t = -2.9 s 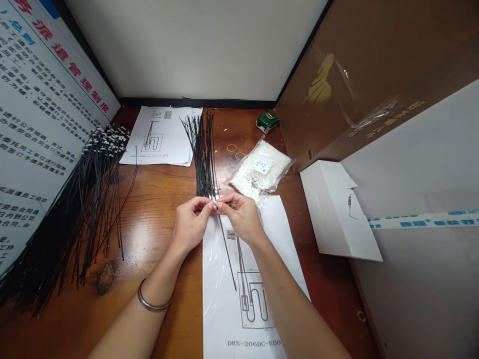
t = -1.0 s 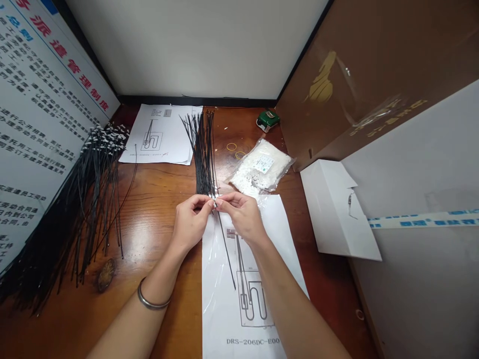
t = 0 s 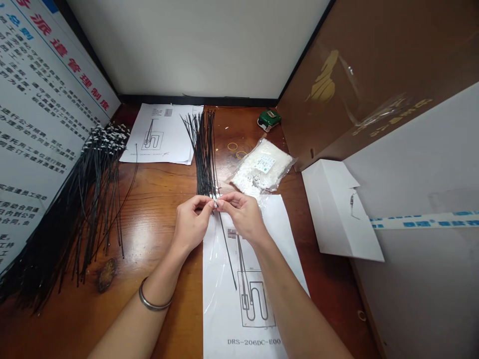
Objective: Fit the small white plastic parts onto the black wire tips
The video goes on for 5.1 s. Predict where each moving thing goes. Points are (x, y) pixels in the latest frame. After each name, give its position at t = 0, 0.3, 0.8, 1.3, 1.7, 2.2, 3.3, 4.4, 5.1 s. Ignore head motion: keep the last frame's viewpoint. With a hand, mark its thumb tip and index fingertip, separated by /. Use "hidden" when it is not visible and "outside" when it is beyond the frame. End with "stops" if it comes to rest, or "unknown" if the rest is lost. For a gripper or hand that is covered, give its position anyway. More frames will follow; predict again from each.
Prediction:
small white plastic part: (216, 202) (216, 202) (216, 202) (216, 212) (217, 214) (216, 213) (216, 211) (215, 200) (215, 202)
left hand: (215, 202)/(216, 204) (215, 202)/(216, 204) (215, 202)/(216, 204) (217, 211)/(216, 216) (218, 213)/(215, 218) (216, 213)/(215, 216) (219, 214)/(216, 215) (215, 199)/(214, 202) (215, 202)/(214, 205)
right hand: (214, 201)/(217, 201) (215, 201)/(218, 202) (214, 202)/(219, 202) (217, 212)/(219, 218) (219, 213)/(220, 223) (218, 212)/(221, 223) (218, 213)/(221, 224) (215, 198)/(217, 199) (213, 201)/(217, 203)

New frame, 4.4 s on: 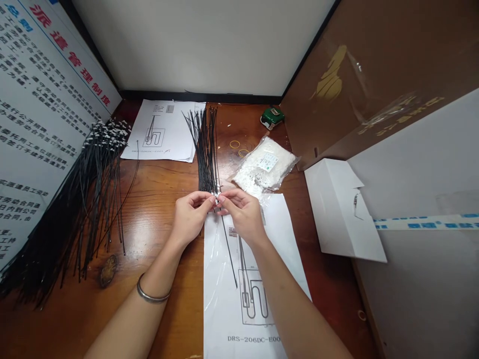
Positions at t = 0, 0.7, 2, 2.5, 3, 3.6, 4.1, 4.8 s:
right hand: (217, 196)/(219, 197) (215, 199)/(219, 201) (218, 199)/(221, 199) (218, 200)/(220, 200) (218, 201)/(221, 204) (218, 204)/(221, 206) (216, 198)/(218, 196) (219, 198)/(216, 198)

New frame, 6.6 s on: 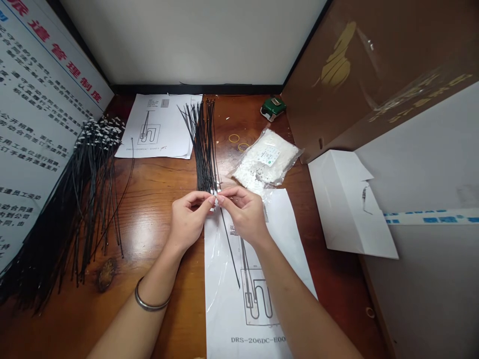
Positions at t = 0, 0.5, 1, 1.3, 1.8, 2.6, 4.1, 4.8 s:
thin black wire: (231, 247) (231, 247) (231, 247) (231, 247) (231, 247) (230, 251) (197, 259) (198, 273)
left hand: (217, 197)/(216, 199) (217, 197)/(215, 200) (216, 197)/(214, 200) (217, 196)/(216, 199) (200, 237)/(202, 235) (191, 214)/(188, 209) (170, 332)/(162, 345) (224, 195)/(219, 198)
right hand: (216, 196)/(217, 196) (217, 196)/(217, 198) (216, 198)/(216, 200) (218, 195)/(218, 194) (258, 175)/(253, 172) (220, 209)/(219, 210) (231, 182)/(220, 188) (236, 177)/(214, 187)

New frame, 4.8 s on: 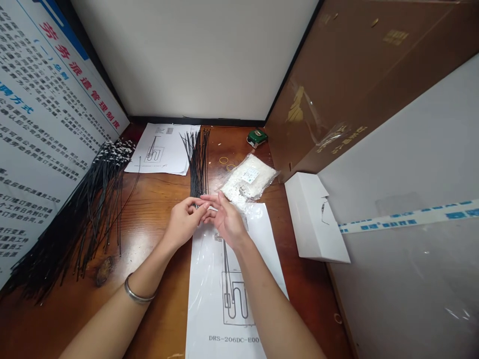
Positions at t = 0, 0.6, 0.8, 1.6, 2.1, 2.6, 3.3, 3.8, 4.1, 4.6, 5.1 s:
thin black wire: (182, 257) (180, 265) (180, 261) (184, 259) (185, 259) (194, 260) (195, 260) (196, 261) (197, 261) (195, 262) (193, 261)
small white plastic part: hidden hidden hidden (240, 189) (241, 189) (205, 200) (201, 202) (200, 203) (201, 203) (208, 200) (207, 200)
left hand: (210, 203)/(207, 208) (211, 206)/(211, 210) (204, 207)/(206, 212) (204, 209)/(205, 211) (197, 204)/(199, 206) (200, 202)/(202, 201) (199, 203)/(202, 205) (199, 203)/(201, 205) (201, 203)/(202, 206) (205, 206)/(207, 202) (200, 202)/(199, 205)
right hand: (218, 189)/(203, 198) (247, 194)/(244, 192) (245, 194)/(245, 189) (242, 191)/(242, 191) (244, 189)/(242, 192) (211, 200)/(209, 201) (204, 204)/(199, 204) (203, 205)/(198, 205) (204, 204)/(200, 205) (209, 197)/(209, 199) (208, 201)/(209, 197)

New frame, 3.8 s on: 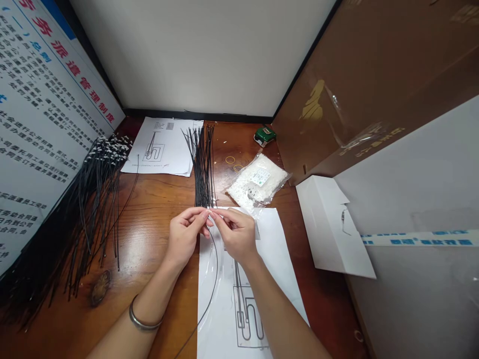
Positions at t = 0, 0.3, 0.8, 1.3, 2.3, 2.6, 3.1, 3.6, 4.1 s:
small white plastic part: (209, 210) (211, 211) (218, 208) stops
left hand: (209, 211)/(210, 213) (211, 212)/(211, 214) (216, 216)/(217, 209) (210, 211)/(208, 213) (218, 217)/(216, 218) (221, 220)/(218, 221) (219, 217)/(217, 219) (219, 217)/(217, 221) (219, 216)/(215, 224)
right hand: (213, 213)/(207, 213) (215, 213)/(209, 213) (220, 205)/(219, 206) (218, 209)/(219, 204) (220, 211)/(221, 210) stops

